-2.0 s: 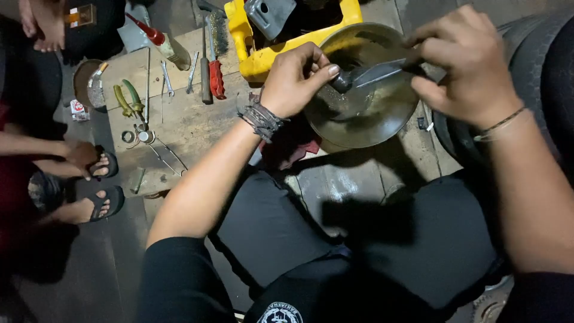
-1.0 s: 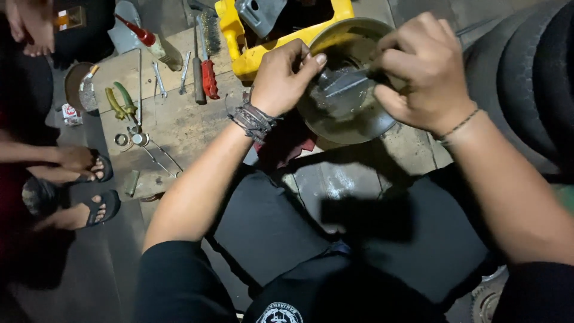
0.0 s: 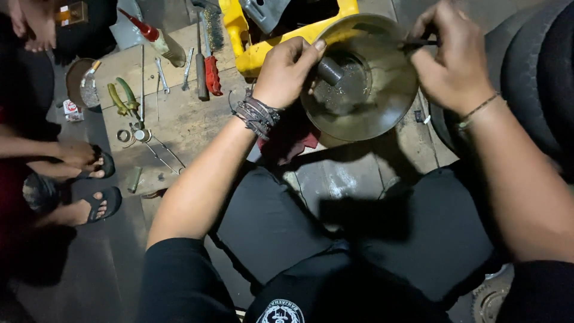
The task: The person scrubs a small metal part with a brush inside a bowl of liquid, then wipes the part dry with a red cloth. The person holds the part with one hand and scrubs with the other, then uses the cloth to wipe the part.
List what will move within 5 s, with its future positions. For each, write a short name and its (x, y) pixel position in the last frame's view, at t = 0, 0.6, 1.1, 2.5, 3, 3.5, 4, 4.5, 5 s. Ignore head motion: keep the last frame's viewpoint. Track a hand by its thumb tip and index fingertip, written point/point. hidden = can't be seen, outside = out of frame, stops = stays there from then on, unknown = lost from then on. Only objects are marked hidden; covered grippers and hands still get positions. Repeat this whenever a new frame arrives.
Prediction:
small dark cylindrical metal part: (328, 71) (342, 66) (357, 50) (329, 82) (328, 75) (344, 84) (338, 78) (337, 74) (342, 82)
black long-handled brush: (422, 43) (373, 45) (399, 33) (377, 77) (381, 77) (404, 54) (406, 43) stops
left hand: (321, 43)/(309, 66) (336, 38)/(326, 63) (350, 52)/(342, 58) (330, 88)/(322, 70) (330, 81)/(317, 69) (340, 82)/(335, 70) (333, 78)/(329, 65) (332, 72)/(327, 65) (338, 82)/(333, 72)
right hand: (423, 50)/(420, 36) (354, 69)/(367, 33) (374, 54)/(392, 26) (365, 83)/(366, 93) (385, 83)/(371, 73) (417, 69)/(417, 50) (422, 34)/(411, 36) (408, 15)/(407, 28) (403, 30)/(401, 27)

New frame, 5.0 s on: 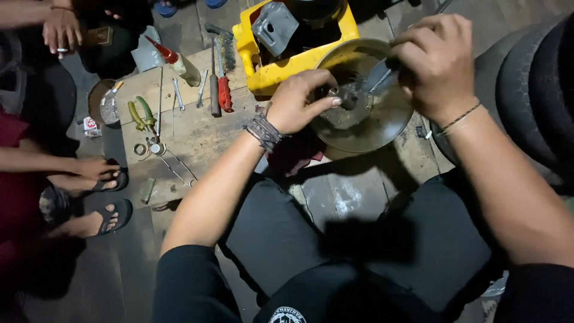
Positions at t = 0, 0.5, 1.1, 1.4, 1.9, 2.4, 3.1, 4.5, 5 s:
black long-handled brush: (399, 61) (387, 72) (390, 70) (386, 74) (385, 78) (385, 75) (393, 68) (393, 76) (392, 74)
left hand: (341, 98)/(336, 90) (346, 106)/(339, 93) (344, 104)/(338, 90) (346, 108)/(342, 92) (347, 106)/(341, 91) (342, 107)/(339, 94) (343, 104)/(337, 90) (342, 102)/(340, 89) (333, 89)/(332, 81)
right hand: (397, 52)/(395, 50) (378, 61)/(382, 60) (391, 52)/(386, 60) (372, 58)/(383, 56) (375, 61)/(375, 62) (379, 59)/(383, 67) (380, 68)/(389, 55) (390, 51)/(396, 64) (395, 48)/(399, 59)

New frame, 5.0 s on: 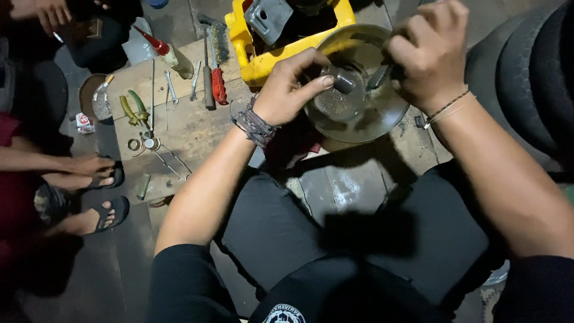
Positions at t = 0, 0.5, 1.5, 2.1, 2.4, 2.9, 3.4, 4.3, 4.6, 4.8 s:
small dark cylindrical metal part: (340, 83) (342, 84) (337, 78) (339, 78) (336, 73) (337, 75) (334, 73) (330, 68) (343, 81) (344, 83)
black long-handled brush: (391, 61) (396, 57) (381, 61) (386, 54) (397, 52) (400, 57) (397, 58) (394, 66) (393, 66) (403, 63)
left hand: (330, 78)/(329, 69) (334, 78)/(331, 77) (328, 70)/(324, 74) (331, 71)/(328, 69) (326, 65)/(323, 65) (327, 69)/(323, 64) (324, 65)/(321, 67) (318, 60)/(312, 67) (334, 78)/(332, 72) (333, 81)/(334, 71)
right hand: (395, 34)/(399, 45) (402, 24)/(406, 38) (387, 28)/(387, 49) (393, 65)/(380, 48) (410, 51)/(395, 39) (403, 41)/(393, 43) (396, 54)/(396, 47) (395, 75)/(397, 59) (402, 71)/(393, 50) (402, 69)/(406, 49)

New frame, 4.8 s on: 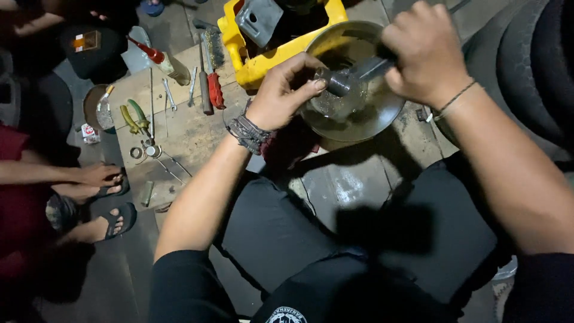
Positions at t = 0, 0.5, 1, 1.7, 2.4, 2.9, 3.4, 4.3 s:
black long-handled brush: (396, 58) (386, 65) (387, 65) (387, 70) (386, 66) (380, 75) (381, 70) (386, 63)
left hand: (323, 83)/(324, 72) (327, 87)/(328, 78) (327, 87)/(329, 75) (333, 92)/(332, 82) (316, 76)/(314, 70) (317, 75)/(314, 71) (319, 76)/(317, 71) (318, 69)/(316, 66)
right hand: (395, 65)/(398, 44) (384, 71)/(384, 49) (390, 63)/(386, 52) (380, 67)/(378, 67) (382, 81)/(375, 58) (380, 89)/(373, 66) (381, 47)/(378, 59) (391, 70)/(382, 49)

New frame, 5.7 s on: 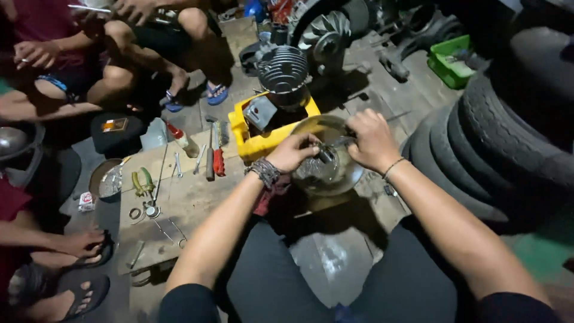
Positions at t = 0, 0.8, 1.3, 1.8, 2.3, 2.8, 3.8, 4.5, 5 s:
small dark cylindrical metal part: (324, 153) (322, 152) (322, 149) (332, 150) (337, 149) (324, 142) (319, 132) (306, 126) (305, 133)
black long-handled brush: (357, 138) (364, 142) (359, 131) (370, 133) (365, 136) (372, 129) (366, 141) (341, 161) (346, 154)
left hand: (319, 150)/(319, 142) (317, 147)/(322, 138) (314, 148)/(320, 137) (323, 150)/(327, 141) (332, 148)/(336, 137) (319, 138)/(320, 127) (312, 127)/(313, 120) (302, 125)/(301, 119) (301, 123)/(296, 126)
right hand: (355, 145)/(350, 130) (362, 149)/(360, 135) (344, 141)/(352, 126) (358, 142)/(366, 127) (364, 154)/(356, 129) (373, 140)/(371, 123) (359, 150)/(365, 138) (335, 166)/(341, 173) (343, 161)/(341, 146)

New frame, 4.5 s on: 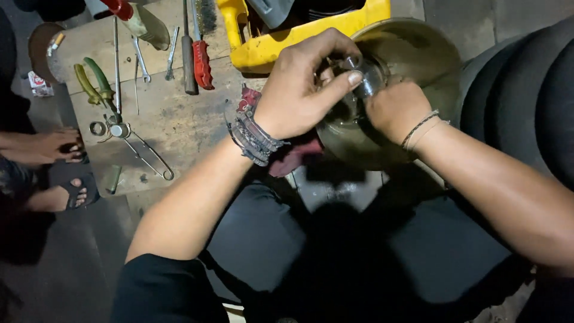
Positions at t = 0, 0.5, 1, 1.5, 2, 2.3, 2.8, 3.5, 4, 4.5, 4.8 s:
small dark cylindrical metal part: (362, 79) (357, 92) (382, 111) (375, 98) (369, 86) (366, 92) (376, 98) (381, 107) (380, 109) (380, 120) (376, 113)
black long-handled brush: (387, 94) (406, 105) (444, 102) (435, 99) (435, 92) (426, 92) (423, 93) (449, 79) (448, 89) (444, 113) (445, 104)
left hand: (355, 75)/(356, 60) (355, 69)/(342, 71) (380, 96)/(367, 94) (378, 82)/(361, 84) (366, 67)/(341, 74) (372, 75)/(349, 84) (376, 85)/(354, 91) (371, 100)/(380, 82) (370, 101)/(390, 79) (372, 111)/(392, 93) (364, 111)/(387, 93)
right hand: (376, 102)/(381, 111) (398, 116)/(402, 88) (442, 107)/(458, 89) (433, 108)/(439, 94) (443, 73)/(440, 83) (434, 71)/(433, 82) (427, 77)/(424, 93) (461, 89)/(469, 69) (419, 149)/(435, 89) (426, 168)/(434, 92) (435, 149)/(443, 90)

